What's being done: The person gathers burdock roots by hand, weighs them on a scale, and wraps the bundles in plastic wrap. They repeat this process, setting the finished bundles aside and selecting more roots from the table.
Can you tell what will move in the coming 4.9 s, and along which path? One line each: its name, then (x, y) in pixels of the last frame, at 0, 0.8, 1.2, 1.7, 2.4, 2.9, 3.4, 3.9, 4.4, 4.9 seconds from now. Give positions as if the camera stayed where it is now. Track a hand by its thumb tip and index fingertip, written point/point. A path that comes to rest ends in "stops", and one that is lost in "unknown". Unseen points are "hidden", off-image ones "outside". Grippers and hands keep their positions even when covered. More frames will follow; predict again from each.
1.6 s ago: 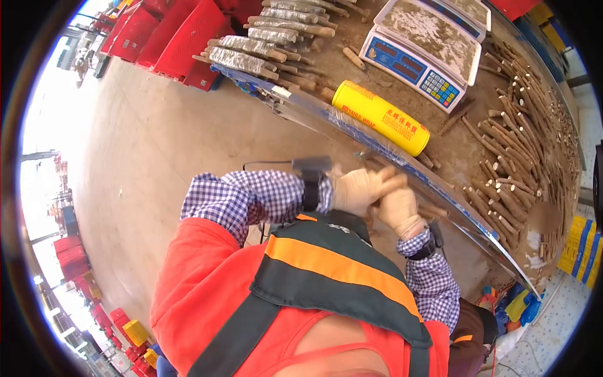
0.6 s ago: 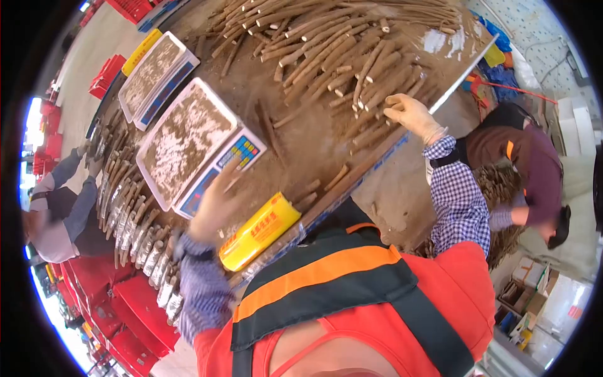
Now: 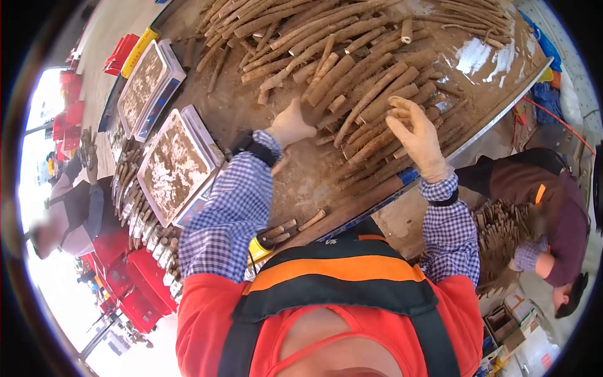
bundle of long burdock roots: (306, 85) (208, 192) (149, 185) (149, 194) (157, 173) (151, 199) (157, 186) (164, 172) (153, 191) (153, 191)
slender burdock root: hidden hidden hidden (182, 205) (212, 199) (195, 214) (273, 181) (264, 182) (264, 183) hidden
short burdock root: hidden hidden hidden hidden (160, 151) (246, 155) (255, 176) (255, 176) (255, 176) hidden
left hand: (314, 131)/(297, 96) (213, 238)/(218, 205) (158, 227)/(148, 200) (124, 203)/(117, 190) (152, 182)/(148, 172) (222, 221)/(216, 203) (154, 224)/(149, 221) (154, 205)/(152, 207) (126, 216)/(127, 220) (178, 217)/(174, 209)
right hand: (392, 119)/(394, 101) (224, 180)/(227, 173) (161, 170)/(164, 170) (209, 151)/(211, 144) (245, 149)/(244, 146) (206, 177)/(216, 163) (294, 142)/(298, 141) (284, 145)/(289, 147) (260, 154)/(269, 136) (223, 208)/(230, 201)

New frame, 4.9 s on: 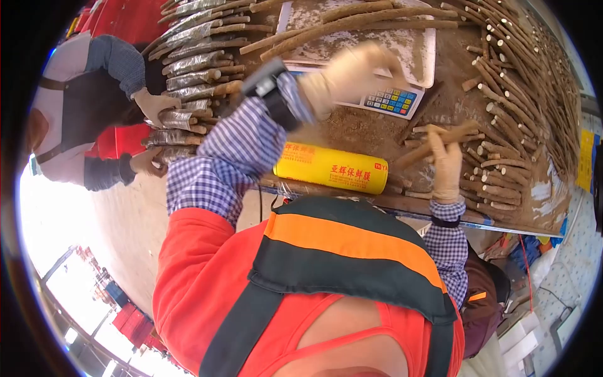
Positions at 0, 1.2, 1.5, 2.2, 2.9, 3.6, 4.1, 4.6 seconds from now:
bundle of long burdock roots: (344, 21) (382, 19) (368, 24) (387, 21) (394, 21) (429, 36) (385, 38) (352, 23)
medium burdock root: (435, 144) (442, 155) stops
long curved burdock root: hidden hidden hidden (505, 158) (443, 116) (443, 116) (443, 116) hidden
left hand: (398, 86)/(398, 74) (364, 6)/outside (340, 14)/(340, 9) (348, 24)/(343, 7) (349, 32)/(344, 8) (402, 66)/(392, 46) (407, 157)/(408, 145) (342, 48)/(329, 17)
right hand: (434, 132)/(429, 130) (414, 116)/(429, 110) (465, 151)/(471, 149) (495, 157)/(506, 166) (505, 175)/(505, 168) (539, 214)/(539, 214) (484, 153)/(487, 137) (381, 31)/(367, 14)

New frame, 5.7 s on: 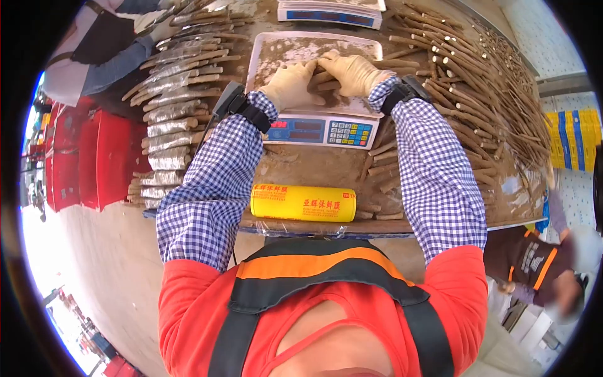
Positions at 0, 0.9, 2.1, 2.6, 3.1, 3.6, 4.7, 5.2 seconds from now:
bundle of long burdock roots: (330, 75) (323, 210) (304, 291) (298, 285) (294, 292) (301, 282) (304, 274) (303, 272)
left hand: (320, 99)/(313, 65) (315, 230)/(310, 221) (304, 280)/(301, 273) (303, 276)/(305, 269) (303, 282)/(305, 276) (303, 269)/(306, 263) (296, 268)/(302, 251) (298, 278)/(303, 256)
right hand: (336, 86)/(320, 63) (346, 210)/(343, 181) (328, 303)/(323, 273) (330, 290)/(329, 271) (306, 282)/(308, 274) (324, 286)/(326, 270) (311, 267)/(310, 263) (311, 267)/(310, 253)

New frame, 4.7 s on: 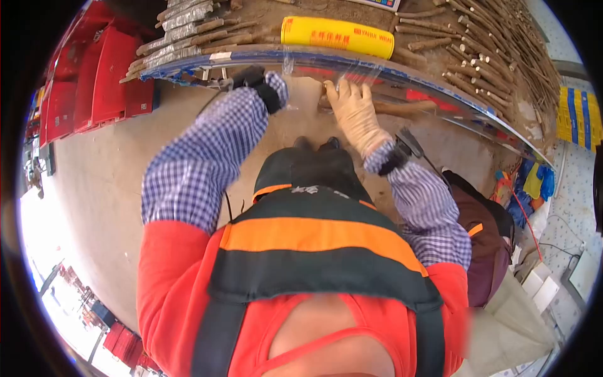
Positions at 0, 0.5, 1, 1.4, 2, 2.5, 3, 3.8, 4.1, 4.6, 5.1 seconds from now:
bundle of long burdock roots: (330, 100) (326, 110) (330, 97) (329, 99) (323, 98) (316, 95) (320, 152) (185, 38) hidden hidden hidden
pair of burdock roots, one thick and one thin: hidden hidden hidden hidden hidden hidden hidden hidden hidden (498, 64) outside
left hand: (317, 108)/(325, 92) (316, 127)/(325, 99) (322, 111)/(328, 94) (328, 114)/(337, 85) (319, 105)/(322, 87) (322, 89)/(330, 79) (338, 92)/(347, 71) (176, 57)/(186, 32) outside (491, 64)/(483, 53) outside
right hand: (337, 99)/(339, 84) (333, 117)/(334, 98) (345, 114)/(349, 90) (340, 104)/(339, 78) (329, 113)/(337, 86) (334, 93)/(332, 79) (347, 162)/(346, 148) (403, 75)/(406, 64) (475, 109)/(473, 108) (511, 91)/(510, 99) (519, 86)/(522, 86)

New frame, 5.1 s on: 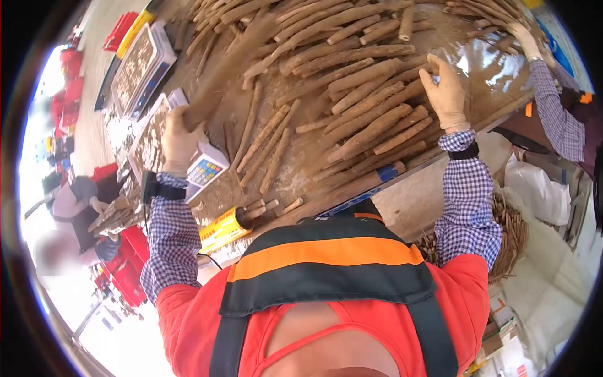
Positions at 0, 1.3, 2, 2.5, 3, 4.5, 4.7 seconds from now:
pair of burdock roots, one thick and one thin: (226, 71) (146, 180) (146, 180) (141, 160) (131, 225) (214, 244) (234, 240)
long curved burdock root: (249, 124) (249, 124) (179, 147) (211, 139) (240, 150) hidden hidden
left hand: (201, 122)/(186, 107) (136, 222)/(134, 212) (140, 217)/(139, 208) (157, 161)/(133, 153) (123, 216)/(131, 209) (209, 259)/(202, 253) (201, 226)/(212, 216)
right hand: (422, 70)/(431, 58) (229, 135)/(227, 131) (154, 158)/(168, 148) (187, 134)/(197, 139) (211, 142)/(222, 114) (244, 259)/(231, 240) (266, 263)/(259, 243)

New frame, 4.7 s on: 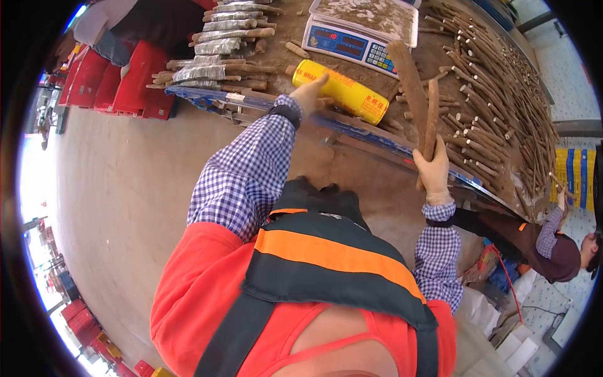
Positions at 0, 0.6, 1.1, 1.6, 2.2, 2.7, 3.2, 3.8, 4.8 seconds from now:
yellow plastic wrap roll: (341, 91) (345, 92) (345, 92) (350, 77) (354, 79) (347, 79) (336, 98) stops
pair of burdock roots, one thick and one thin: (421, 108) (382, 73) (320, 111) (412, 107) (421, 129) (428, 131) (420, 117) (308, 123) (333, 154)
left hand: (320, 75)/(323, 84) (326, 98)/(327, 104) (269, 103)/(278, 102) (315, 68)/(315, 74) (355, 82)/(351, 79) (375, 78)/(370, 79) (332, 151)/(334, 143) (322, 141)/(334, 129) (319, 163)/(324, 153)
right hand: (417, 150)/(431, 132) (403, 117)/(413, 94) (354, 130)/(346, 109) (412, 149)/(423, 127) (424, 170)/(437, 153) (422, 170)/(436, 155) (419, 156)/(432, 140) (353, 134)/(344, 110) (331, 163)/(336, 146)

